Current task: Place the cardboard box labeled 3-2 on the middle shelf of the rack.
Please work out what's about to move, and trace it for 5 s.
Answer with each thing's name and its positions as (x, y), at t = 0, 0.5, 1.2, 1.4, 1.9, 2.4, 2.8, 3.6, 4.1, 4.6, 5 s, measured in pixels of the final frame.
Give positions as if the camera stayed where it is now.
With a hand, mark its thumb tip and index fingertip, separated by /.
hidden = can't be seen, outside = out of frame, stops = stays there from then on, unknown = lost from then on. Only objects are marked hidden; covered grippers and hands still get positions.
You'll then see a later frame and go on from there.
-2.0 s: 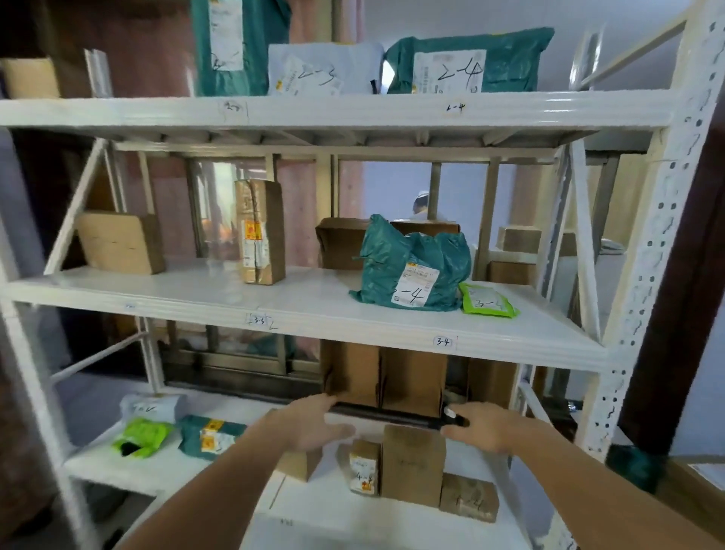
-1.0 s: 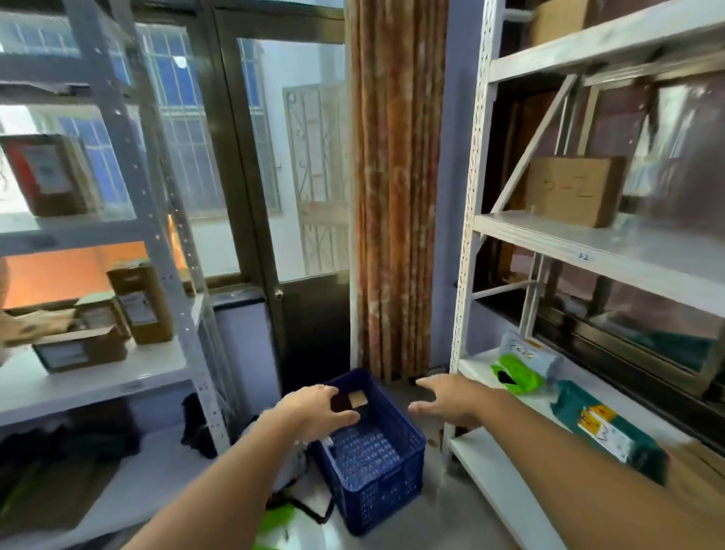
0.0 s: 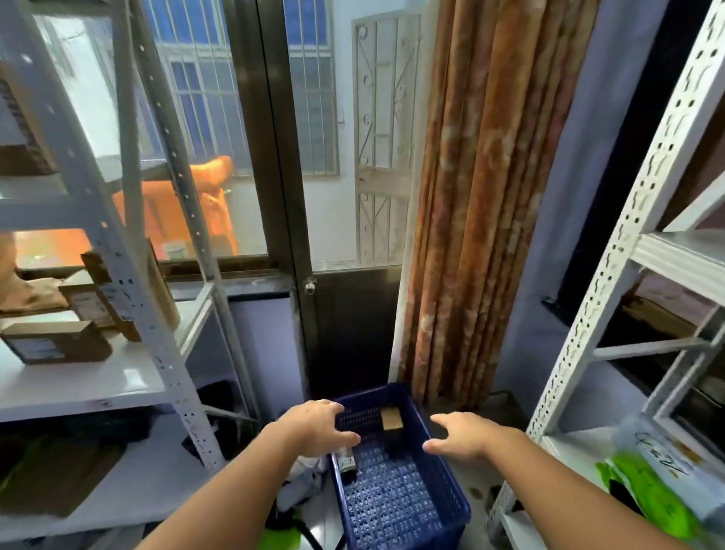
narrow cardboard box labeled 3-2: (391, 421) (391, 421) (391, 421) (391, 421) (391, 421) (389, 412) (389, 410) (404, 326) (442, 244) (458, 263) (625, 317)
left hand: (361, 436)/(342, 404) (366, 369)/(356, 359) (389, 359)/(381, 352) (382, 381)/(376, 375) (384, 413)/(377, 416) (389, 411)/(386, 424) (388, 409)/(386, 419) (389, 314)/(389, 323) (430, 220)/(434, 239) (487, 221)/(511, 220) (563, 271)/(591, 261)
right hand: (421, 444)/(433, 412) (410, 377)/(421, 370) (412, 363)/(421, 365) (397, 383)/(406, 381) (384, 420)/(398, 413) (381, 423)/(401, 408) (381, 423)/(402, 407) (420, 323)/(421, 330) (464, 244)/(476, 253) (470, 276)/(497, 269) (606, 334)/(655, 361)

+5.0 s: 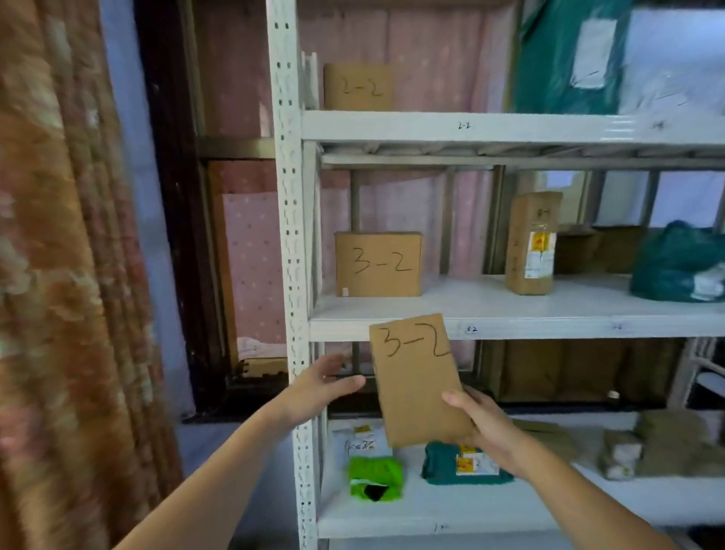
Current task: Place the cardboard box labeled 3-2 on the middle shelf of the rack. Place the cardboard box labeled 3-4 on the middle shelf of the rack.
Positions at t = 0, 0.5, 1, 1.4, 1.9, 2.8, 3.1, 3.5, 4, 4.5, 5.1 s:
narrow cardboard box labeled 3-2: (419, 380) (551, 347) (518, 284) (478, 272) (465, 266) (448, 262) (451, 261) (451, 261) (451, 261) (451, 261) hidden
left hand: (366, 379)/(357, 359) (545, 359)/(519, 338) (514, 293)/(492, 280) (471, 285)/(451, 281) (450, 287)/(441, 292) (430, 281)/(426, 298) (432, 284)/(427, 300) (470, 305)/(454, 308) (476, 343)/(447, 321) (335, 516)/(274, 481) outside
right hand: (435, 399)/(437, 392) (565, 371)/(553, 346) (519, 307)/(520, 285) (483, 302)/(482, 279) (465, 297)/(468, 277) (455, 289)/(461, 277) (476, 295)/(483, 280) (501, 303)/(501, 290) (498, 328)/(490, 307) (371, 489)/(353, 438) outside

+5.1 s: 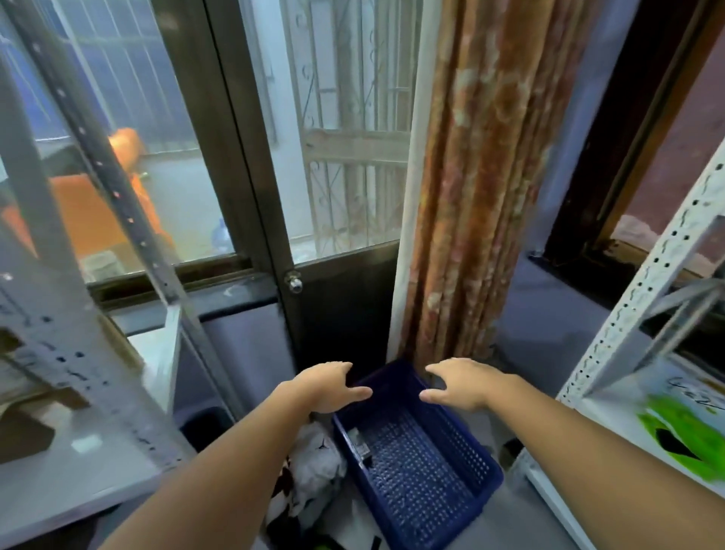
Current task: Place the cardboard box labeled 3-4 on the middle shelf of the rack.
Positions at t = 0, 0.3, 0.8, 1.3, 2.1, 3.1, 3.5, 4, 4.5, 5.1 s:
small cardboard box with white 3-4 label: (359, 447) (359, 447) (359, 447) (359, 447) (357, 452) (410, 347) (477, 238) (566, 148) (639, 182) outside
left hand: (372, 389)/(349, 359) (390, 378)/(364, 359) (390, 364)/(369, 357) (378, 388)/(365, 387) (362, 436)/(356, 432) (407, 337)/(411, 347) (470, 226)/(471, 236) (562, 140)/(568, 149) (651, 173)/(657, 193) outside
right hand: (418, 394)/(429, 364) (431, 385)/(437, 364) (413, 371)/(423, 363) (394, 404)/(406, 402) (364, 451)/(369, 460) (413, 349)/(410, 358) (484, 229)/(475, 240) (583, 139)/(569, 166) (684, 175)/(673, 206) outside

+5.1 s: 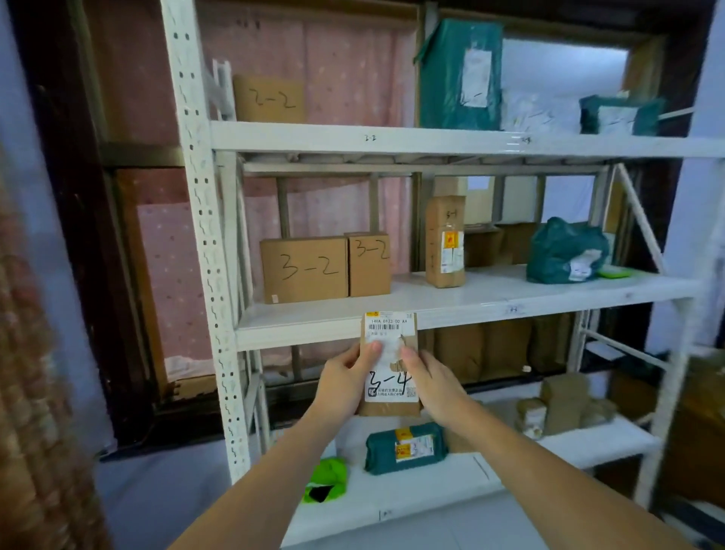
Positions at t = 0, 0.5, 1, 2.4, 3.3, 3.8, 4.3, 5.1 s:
small cardboard box with white 3-4 label: (390, 363) (572, 377) (615, 367) (704, 268) (687, 256) (680, 254) (669, 253) (653, 252)
left hand: (378, 345)/(385, 351) (555, 358)/(549, 359) (601, 351)/(605, 355) (696, 263)/(693, 258) (674, 256)/(661, 254) (664, 257)/(652, 254) (654, 255)/(639, 252) (640, 254)/(624, 252)
right hand: (400, 342)/(394, 357) (577, 362)/(562, 376) (624, 362)/(614, 369) (712, 265)/(694, 269) (681, 255)/(668, 262) (676, 254)/(669, 258) (666, 251)/(655, 256) (652, 252)/(643, 255)

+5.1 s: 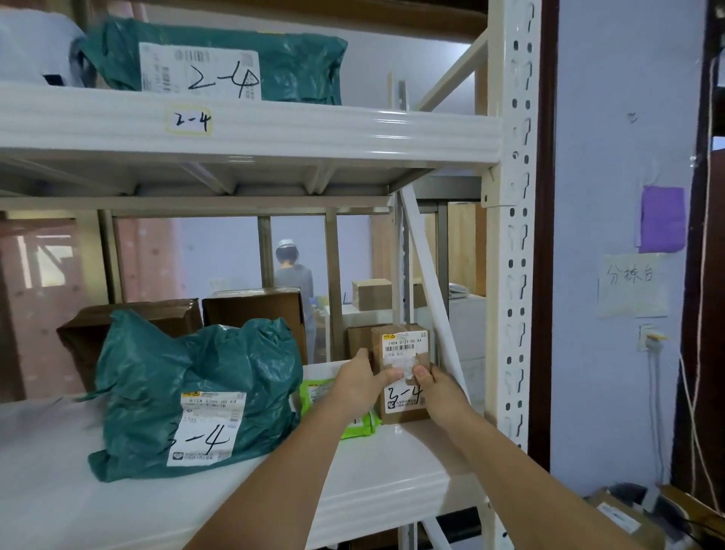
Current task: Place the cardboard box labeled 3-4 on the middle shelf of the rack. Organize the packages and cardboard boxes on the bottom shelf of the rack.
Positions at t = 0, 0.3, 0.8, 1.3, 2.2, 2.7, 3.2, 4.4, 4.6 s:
small cardboard box with white 3-4 label: (402, 373) (403, 374) (408, 377) (411, 379) (351, 428) (351, 428) (351, 428) hidden hidden
left hand: (399, 371)/(382, 360) (398, 368)/(385, 360) (408, 362)/(390, 353) (409, 407)/(377, 379) outside outside unknown
right hand: (421, 367)/(409, 370) (421, 364)/(408, 368) (424, 367)/(414, 376) (413, 385)/(417, 400) outside outside outside outside outside

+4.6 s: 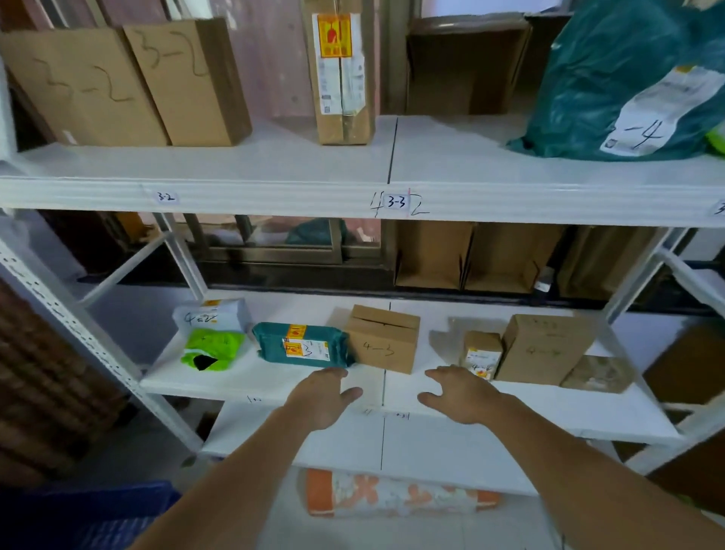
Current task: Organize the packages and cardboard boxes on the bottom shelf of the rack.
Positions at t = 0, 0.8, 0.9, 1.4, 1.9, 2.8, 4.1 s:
left hand: (359, 386)/(343, 369) (354, 320)/(363, 307) (354, 320)/(365, 308) (354, 330)/(369, 322) (351, 336)/(368, 332) (346, 342)/(347, 323) (275, 328)/(271, 321)
right hand: (419, 391)/(427, 366) (400, 337)/(409, 320) (399, 339)/(407, 321) (403, 344)/(411, 327) (409, 343)/(414, 328) (403, 344)/(414, 330) (311, 342)/(320, 337)

